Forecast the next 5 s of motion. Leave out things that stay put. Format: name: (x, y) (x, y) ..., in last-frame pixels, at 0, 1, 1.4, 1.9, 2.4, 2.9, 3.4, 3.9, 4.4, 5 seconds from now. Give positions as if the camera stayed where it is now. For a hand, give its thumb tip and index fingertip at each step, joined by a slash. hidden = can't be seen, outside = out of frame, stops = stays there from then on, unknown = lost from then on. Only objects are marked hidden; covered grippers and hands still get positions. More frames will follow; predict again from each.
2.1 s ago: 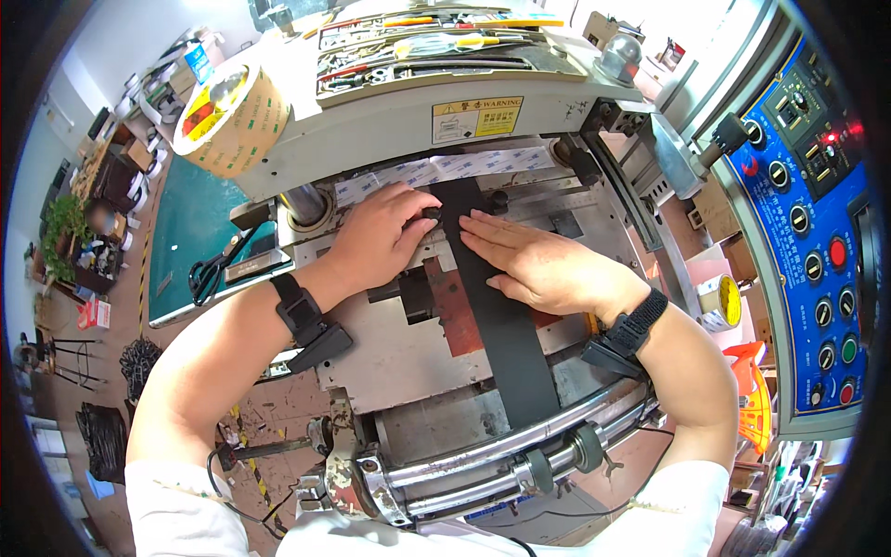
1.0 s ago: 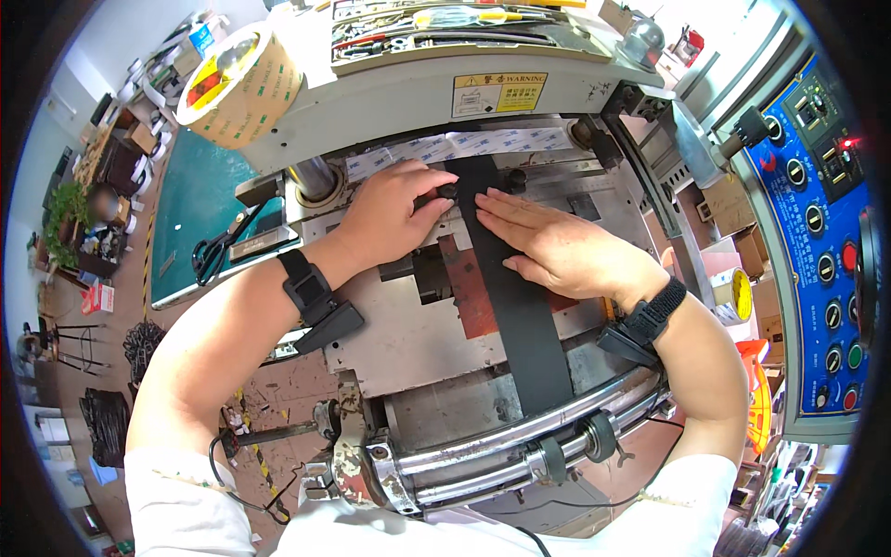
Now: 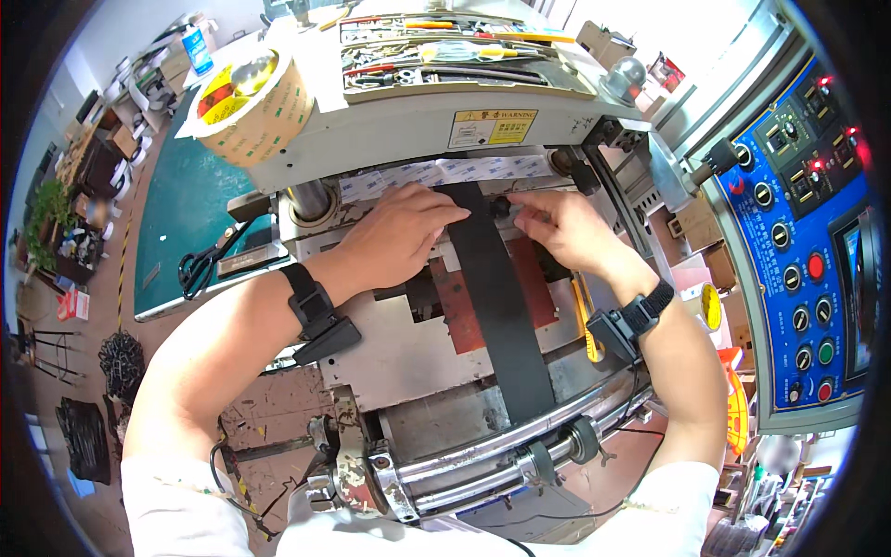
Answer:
left hand: (433, 230)/(464, 212) (430, 236)/(470, 223) (443, 229)/(461, 206) (426, 198)/(439, 184) (452, 416)/(485, 398) (342, 506)/(376, 481) (434, 540)/(459, 511) (492, 457)/(487, 424) (491, 458)/(488, 428) (498, 457)/(494, 431)
right hand: (524, 221)/(514, 199) (494, 211)/(509, 198) (533, 230)/(535, 197) (574, 506)/(579, 493) (519, 484)/(542, 479) (503, 463)/(538, 437) (554, 464)/(584, 440) (565, 422)/(573, 402) (566, 422)/(572, 404) (576, 425)/(584, 414)

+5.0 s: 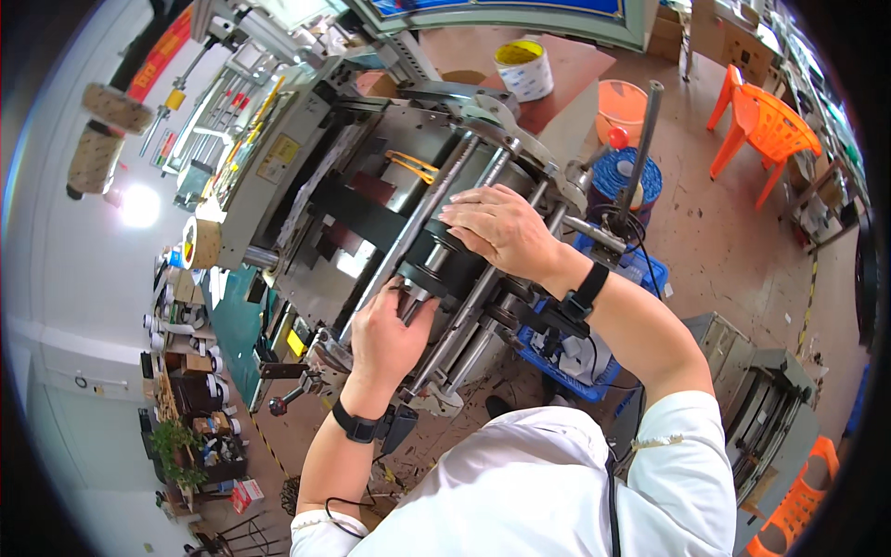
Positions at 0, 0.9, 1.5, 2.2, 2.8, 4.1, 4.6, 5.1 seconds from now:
left hand: (430, 303)/(407, 285) (430, 304)/(408, 288) (491, 396)/(497, 358) (483, 356)/(486, 320) (284, 393)/(280, 387) (306, 391)/(302, 392) (298, 396)/(295, 398) (298, 396)/(288, 401)
right hand: (457, 232)/(448, 220) (452, 233)/(445, 218) (554, 199)/(560, 180) (563, 150)/(551, 124) (486, 282)/(482, 275) (458, 226)/(444, 216) (457, 229)/(442, 217) (516, 213)/(509, 184)

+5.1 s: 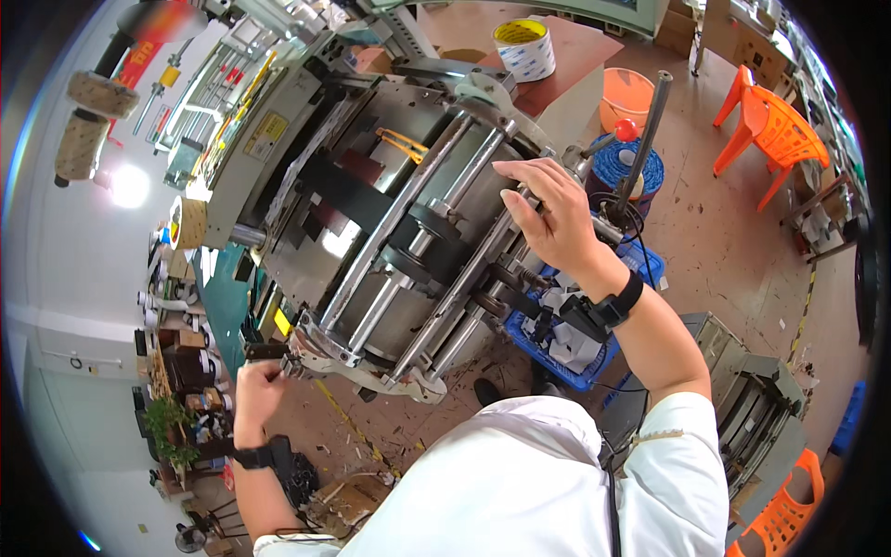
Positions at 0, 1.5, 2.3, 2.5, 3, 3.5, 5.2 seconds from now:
lever with black ball knob: (267, 376) (339, 413) (339, 413) (339, 413) (339, 413) (339, 413) hidden
left hand: (283, 378)/(273, 383) (333, 329)/(316, 282) (314, 322)/(284, 284) (313, 315)/(282, 278) (307, 317)/(281, 284) (321, 317)/(297, 287) (306, 461)/(310, 460)
right hand: (506, 199)/(501, 168) (590, 273)/(596, 256) (488, 337)/(490, 342) (488, 336)/(486, 335) (490, 343)/(494, 346) (654, 191)/(657, 179) (387, 341)/(397, 357)

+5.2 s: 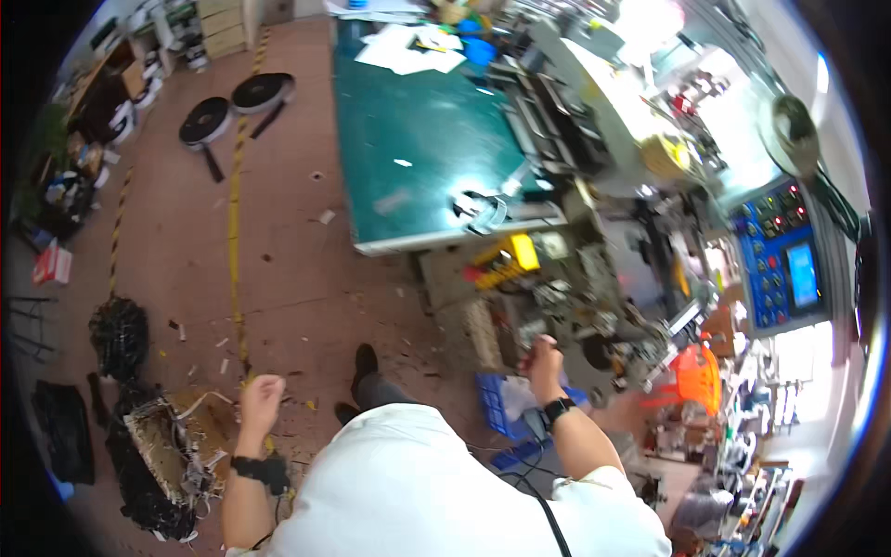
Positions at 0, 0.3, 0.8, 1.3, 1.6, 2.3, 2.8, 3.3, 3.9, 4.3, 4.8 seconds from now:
white cloth bundle: hidden hidden hidden (519, 10) (519, 10) (519, 10) (519, 10) (528, 23) (542, 21) stops
left hand: (275, 387)/(274, 386) (238, 316)/(237, 313) (188, 224)/(184, 230) (226, 74)/(225, 78) (292, 21)/(293, 24) (382, 1)/(376, 8) outside outside stops
right hand: (541, 334)/(530, 350) (465, 343)/(462, 357) (354, 350)/(355, 356) (300, 211)/(298, 216) (284, 181)/(280, 188) (307, 69)/(306, 76) outside (517, 19)/(532, 27) (538, 37)/(537, 39) (525, 48)/(520, 47) (524, 51)/(525, 54)

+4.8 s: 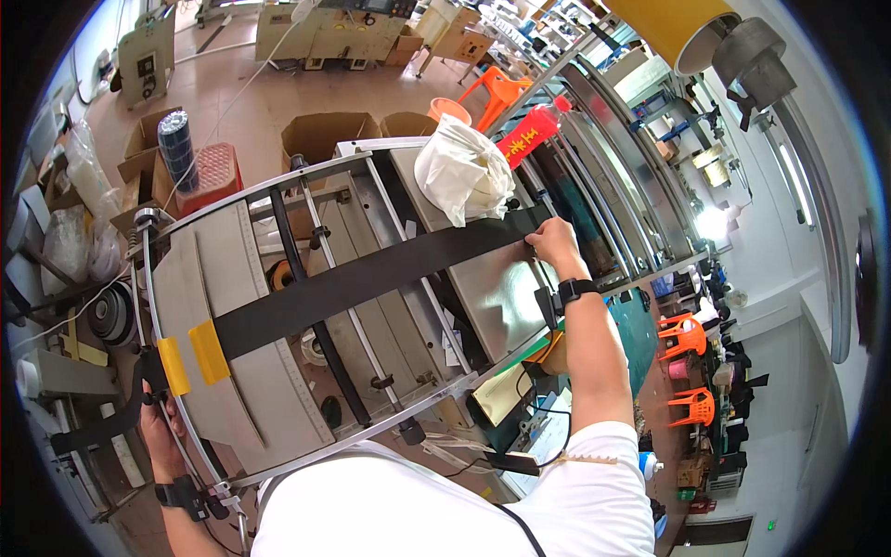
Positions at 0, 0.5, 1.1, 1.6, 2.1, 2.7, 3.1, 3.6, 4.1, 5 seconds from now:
black guide collar: (153, 397) (160, 394) (167, 389) (157, 396) (157, 398) (163, 392) (158, 394) (163, 387) stops
left hand: (140, 384)/(163, 412) (146, 385)/(166, 404) (149, 377)/(174, 400) (143, 386)/(168, 405) (144, 390)/(166, 403) (148, 382)/(170, 395) (150, 396)/(176, 393) (159, 388)/(181, 398) stops
right hand: (528, 237)/(538, 239) (535, 240)/(545, 240) (544, 237)/(552, 238) (528, 197)/(531, 195) (517, 204)/(519, 197) (528, 201)/(537, 206) (276, 285)/(275, 282) (164, 398)/(166, 382) (168, 394)/(175, 380) (161, 398)/(170, 381)

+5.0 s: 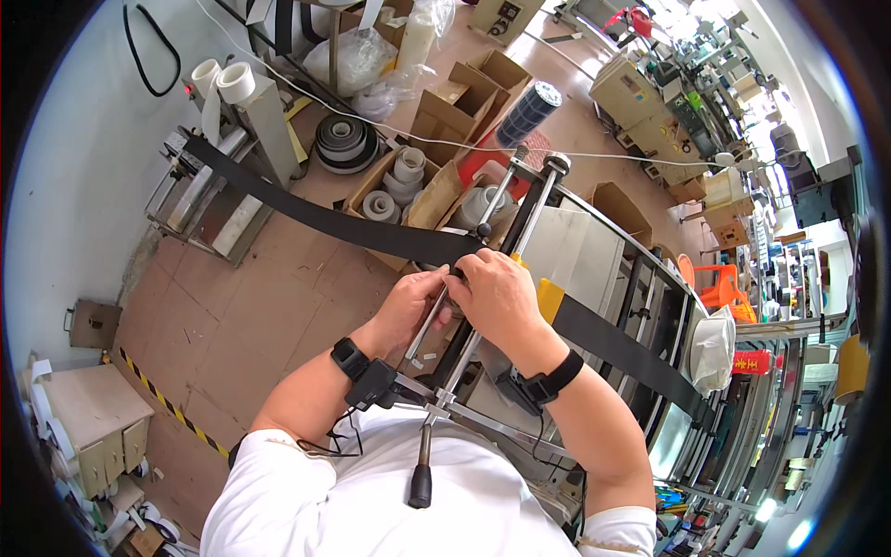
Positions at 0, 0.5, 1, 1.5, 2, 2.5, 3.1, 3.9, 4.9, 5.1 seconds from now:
white cloth bundle: (711, 351) (711, 351) (711, 351) (711, 351) (715, 345) (716, 375) (703, 412) stops
black guide collar: (454, 273) (459, 277) (426, 269) (421, 264) (416, 260) (411, 252) (425, 249) hidden hidden hidden
black guide collar: (482, 231) (489, 233) (460, 228) (472, 224) (478, 236) (478, 236) (478, 236) hidden hidden hidden
left hand: (444, 265)/(455, 291) (443, 251)/(461, 267) (420, 247)/(434, 266) (418, 246)/(429, 259) (413, 250)/(419, 259) (405, 243)/(412, 252) (422, 242)/(429, 261) (402, 453)/(392, 448) (510, 556)/(504, 552) (556, 551)/(548, 551)
right hand: (449, 279)/(469, 278) (481, 234)/(496, 237) (456, 232)/(459, 230) (465, 226)/(475, 216) (699, 350)/(720, 356) (697, 390)/(713, 390) (682, 454)/(698, 445) unknown

